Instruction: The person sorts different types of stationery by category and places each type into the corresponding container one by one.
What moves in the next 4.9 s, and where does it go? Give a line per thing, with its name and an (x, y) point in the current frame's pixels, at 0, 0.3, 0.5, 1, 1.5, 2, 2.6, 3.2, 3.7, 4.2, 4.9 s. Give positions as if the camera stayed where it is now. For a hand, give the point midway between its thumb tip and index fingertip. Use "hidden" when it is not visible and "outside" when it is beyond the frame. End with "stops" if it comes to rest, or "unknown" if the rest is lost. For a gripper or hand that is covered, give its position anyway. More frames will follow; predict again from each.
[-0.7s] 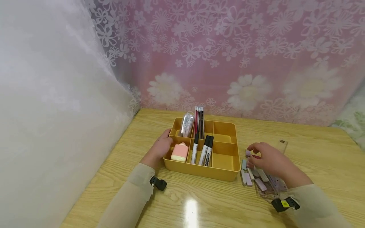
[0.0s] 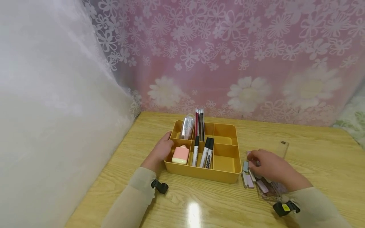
pink eraser: (249, 157) (248, 154) (244, 143) hidden hidden hidden hidden hidden hidden hidden hidden
grey-purple eraser: (249, 154) (249, 154) (249, 154) (248, 154) (248, 154) (248, 154) (248, 153) (241, 141) (237, 141) (231, 141) (223, 141)
right hand: (250, 163) (248, 152) (244, 141) (236, 135) (247, 148) (248, 152) (248, 151) (244, 141) (241, 140) (240, 140) (247, 157)

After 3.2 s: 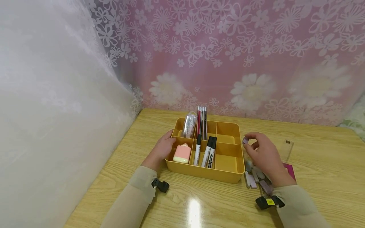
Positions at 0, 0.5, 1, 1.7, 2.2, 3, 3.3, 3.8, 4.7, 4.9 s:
grey-purple eraser: (245, 141) (240, 141) (234, 140) (226, 140) stops
light blue eraser: (248, 167) (248, 167) (248, 167) (248, 167) (248, 166) (250, 158) (251, 147) (243, 137) (229, 143) (229, 143)
right hand: (248, 140) (245, 139) (244, 140) (251, 157) (249, 167) (251, 157) (251, 148) (244, 138) (245, 139) (250, 147)

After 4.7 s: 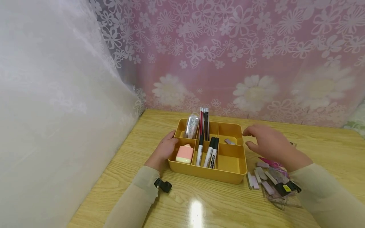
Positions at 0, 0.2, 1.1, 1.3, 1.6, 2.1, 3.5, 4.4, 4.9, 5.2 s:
small lilac eraser: (263, 165) (263, 165) (261, 164) (260, 164) (259, 160) (252, 147) hidden hidden hidden hidden
right hand: (248, 140) (252, 148) (262, 164) (261, 163) (259, 159) (254, 147) (248, 143) (254, 173) (254, 176) (253, 172)

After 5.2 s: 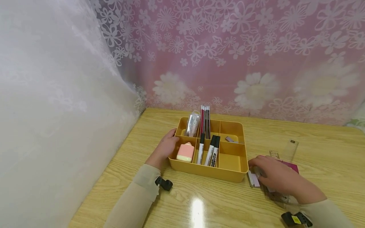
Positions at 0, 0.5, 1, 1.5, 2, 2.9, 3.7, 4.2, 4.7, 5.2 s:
pale green eraser: (257, 172) (253, 152) (248, 139) (225, 138) stops
grey-white eraser: (251, 178) (251, 178) (251, 178) (251, 178) (251, 178) (250, 181) (250, 159) (251, 147) (239, 138) hidden
right hand: (254, 171) (253, 148) (249, 136) (249, 131) (251, 141) (244, 171) (251, 160) (254, 142) (253, 136) (253, 142)

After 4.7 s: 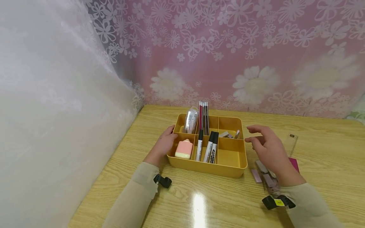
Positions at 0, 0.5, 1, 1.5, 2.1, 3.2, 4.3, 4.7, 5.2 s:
off-white eraser: (262, 167) (262, 167) (262, 167) (259, 161) (254, 152) (229, 130) stops
cream eraser: hidden hidden (272, 173) (272, 173) (272, 173) (272, 173) (272, 173) (272, 175) (262, 157)
right hand: (252, 132) (251, 138) (255, 153) (257, 163) (254, 150) (252, 132) (265, 161) (267, 168) (262, 157)

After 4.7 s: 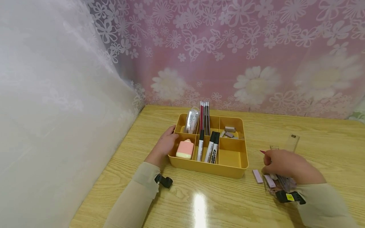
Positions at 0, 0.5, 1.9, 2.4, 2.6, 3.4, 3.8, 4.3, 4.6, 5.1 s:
cream eraser: (273, 175) (263, 157) (250, 135) (233, 136) stops
light pink-lilac eraser: (258, 176) (258, 176) (258, 176) (258, 176) (258, 176) (258, 176) (258, 178) (251, 160) (249, 151) (249, 140)
right hand: (268, 168) (264, 157) (251, 132) (251, 131) (251, 132) (254, 161) (254, 170) (251, 160) (251, 151) (252, 136)

